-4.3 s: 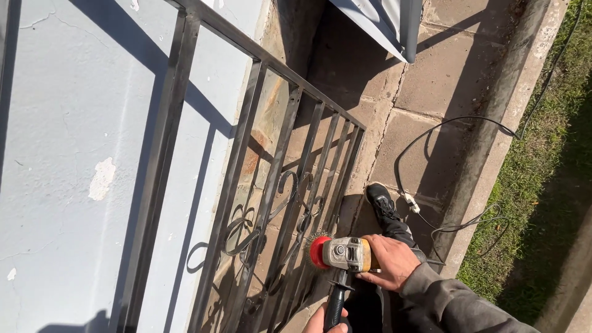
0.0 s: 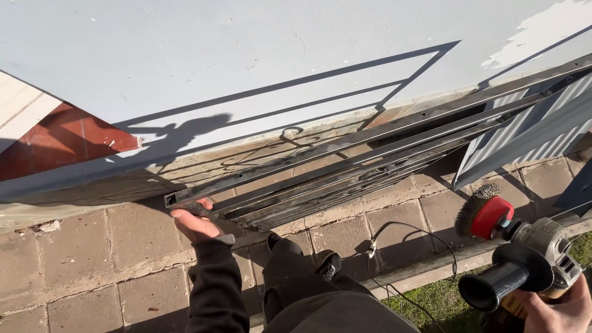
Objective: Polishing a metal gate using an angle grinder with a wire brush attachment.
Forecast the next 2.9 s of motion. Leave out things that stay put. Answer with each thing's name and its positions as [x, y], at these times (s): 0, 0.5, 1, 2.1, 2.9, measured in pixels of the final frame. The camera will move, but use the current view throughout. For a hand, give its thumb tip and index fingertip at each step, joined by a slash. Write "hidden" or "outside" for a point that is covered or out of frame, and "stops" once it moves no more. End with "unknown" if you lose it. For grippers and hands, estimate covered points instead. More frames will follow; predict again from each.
angle grinder with red wire cup brush: [536, 254] hidden hidden [477, 282] [515, 285]
black metal gate with scrollwork: [370, 166] [367, 209] [365, 207] [370, 224] [370, 224]
left hand: [172, 217]/[197, 200] [171, 300]/[216, 281] [161, 304]/[206, 281] outside outside

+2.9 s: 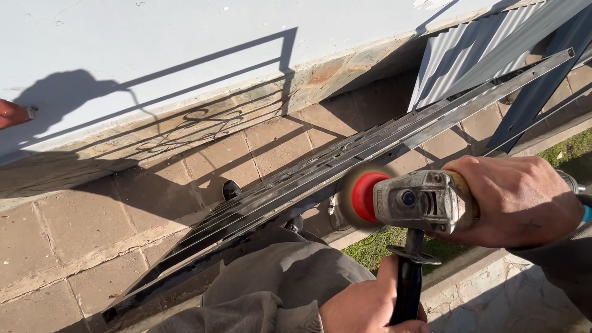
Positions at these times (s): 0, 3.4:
angle grinder with red wire cup brush: [421, 201] [434, 85]
left hand: [410, 329]/[388, 269] [469, 245]/[444, 247]
right hand: [435, 229]/[440, 176] [468, 73]/[434, 45]

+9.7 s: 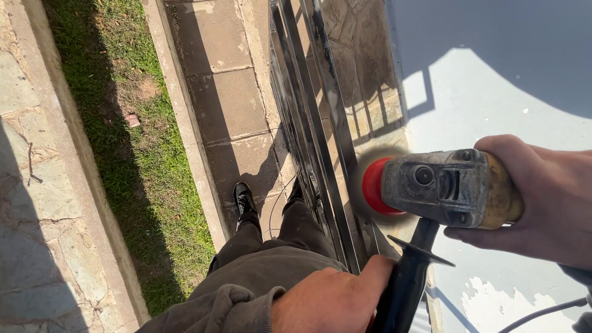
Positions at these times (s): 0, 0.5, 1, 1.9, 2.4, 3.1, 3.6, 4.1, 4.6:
angle grinder with red wire cup brush: [437, 189] [435, 183] [432, 188] [424, 147] [431, 162] [410, 146] [491, 202] [460, 135] [426, 101]
right hand: [452, 230]/[465, 159] [450, 229]/[468, 161] [453, 231]/[471, 162] [446, 191]/[467, 119] [453, 207]/[468, 132] [431, 197]/[447, 124] [495, 247]/[534, 178] [466, 182]/[507, 109] [442, 152]/[467, 76]

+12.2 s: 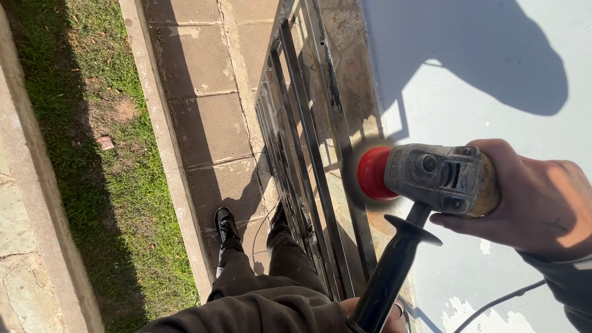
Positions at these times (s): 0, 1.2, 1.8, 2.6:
angle grinder with red wire cup brush: [435, 178] [412, 170] [343, 201] [339, 192]
black metal gate with scrollwork: [314, 176] hidden [263, 139] [263, 139]
right hand: [446, 219]/[465, 156] [418, 216]/[443, 155] [368, 239]/[380, 171] [359, 229]/[378, 162]

